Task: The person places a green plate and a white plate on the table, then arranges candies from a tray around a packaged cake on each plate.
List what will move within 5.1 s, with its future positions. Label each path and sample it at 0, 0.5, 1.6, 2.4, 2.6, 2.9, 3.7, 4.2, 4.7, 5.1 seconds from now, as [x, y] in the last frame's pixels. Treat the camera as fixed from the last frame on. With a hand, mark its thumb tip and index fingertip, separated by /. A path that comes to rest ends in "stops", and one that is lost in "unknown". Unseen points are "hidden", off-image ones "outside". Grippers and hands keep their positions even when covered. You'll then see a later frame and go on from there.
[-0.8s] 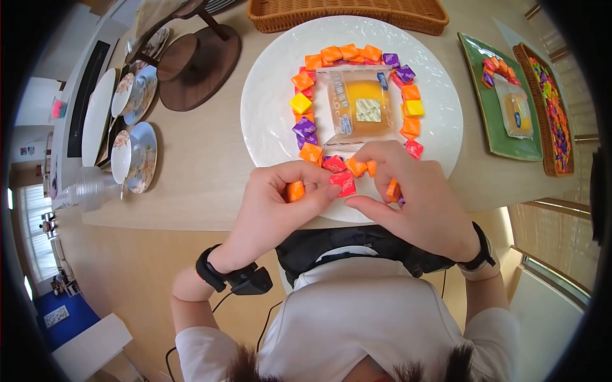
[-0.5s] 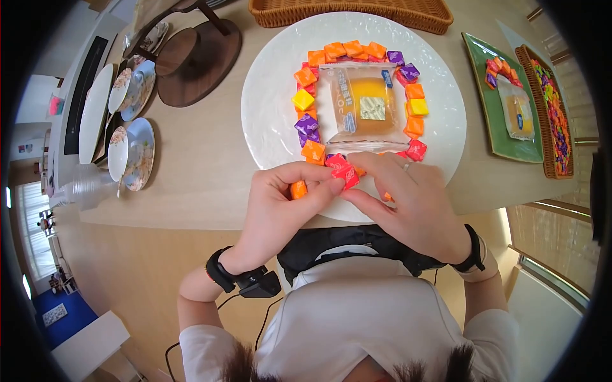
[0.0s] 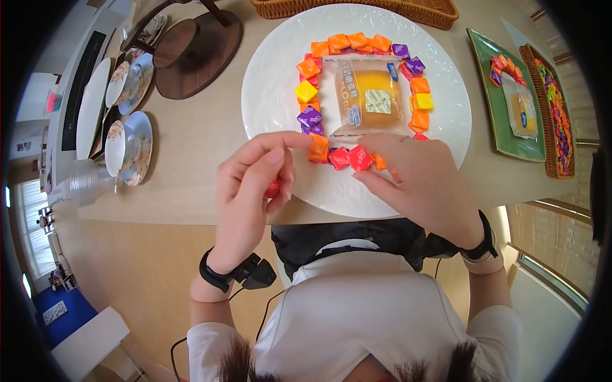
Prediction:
orange wrapped candy: hidden hidden [420, 134] [428, 131] [436, 133] [387, 160] [383, 162] stops
purple wrapped candy: hidden hidden [409, 142] [292, 149] [273, 146] [293, 144] [337, 133] [429, 113] [404, 161] [402, 157]
orange wrapped candy: [286, 172] [269, 160] hidden [276, 165] [276, 162] [277, 157] [313, 140] [380, 77] [363, 69] [385, 100]
red wrapped candy: [273, 188] [277, 190] hidden hidden hidden hidden [303, 157] [319, 132] [334, 110] [344, 95]
left hand: [278, 146]/[310, 142] [277, 156]/[305, 145] [409, 162]/[393, 156] [317, 142]/[313, 143] [290, 137]/[294, 138] [309, 139]/[313, 139] [358, 128]/[348, 102] [421, 88]/[410, 62] [374, 72]/[381, 66] [384, 100]/[389, 77]
right hand: [366, 175]/[366, 146] [354, 174]/[357, 144] [430, 147]/[400, 99] [447, 132]/[417, 100] [444, 139]/[428, 113] [402, 169]/[397, 150] [404, 169]/[393, 135] [424, 136]/[421, 99] [409, 173]/[403, 155] [416, 166]/[406, 133]

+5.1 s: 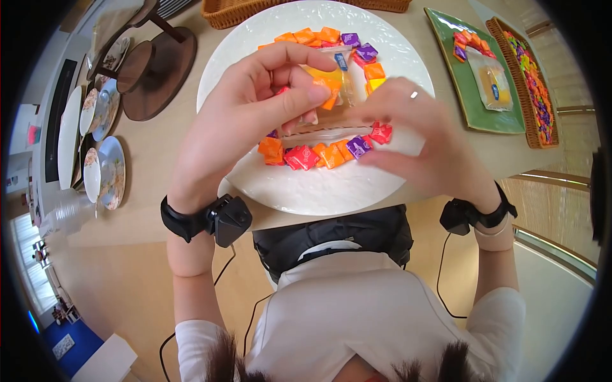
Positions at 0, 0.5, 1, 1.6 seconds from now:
orange wrapped candy: [327, 91] [345, 98] [384, 132] [375, 138]
red wrapped candy: [283, 93] [295, 100] [304, 84] [319, 89]
left hand: [322, 91]/[330, 66] [339, 95]/[341, 58] [321, 92]/[318, 41] [320, 101]/[327, 70]
right hand: [374, 154]/[355, 121] [350, 117]/[329, 80] [395, 141]/[386, 123] [394, 138]/[385, 116]

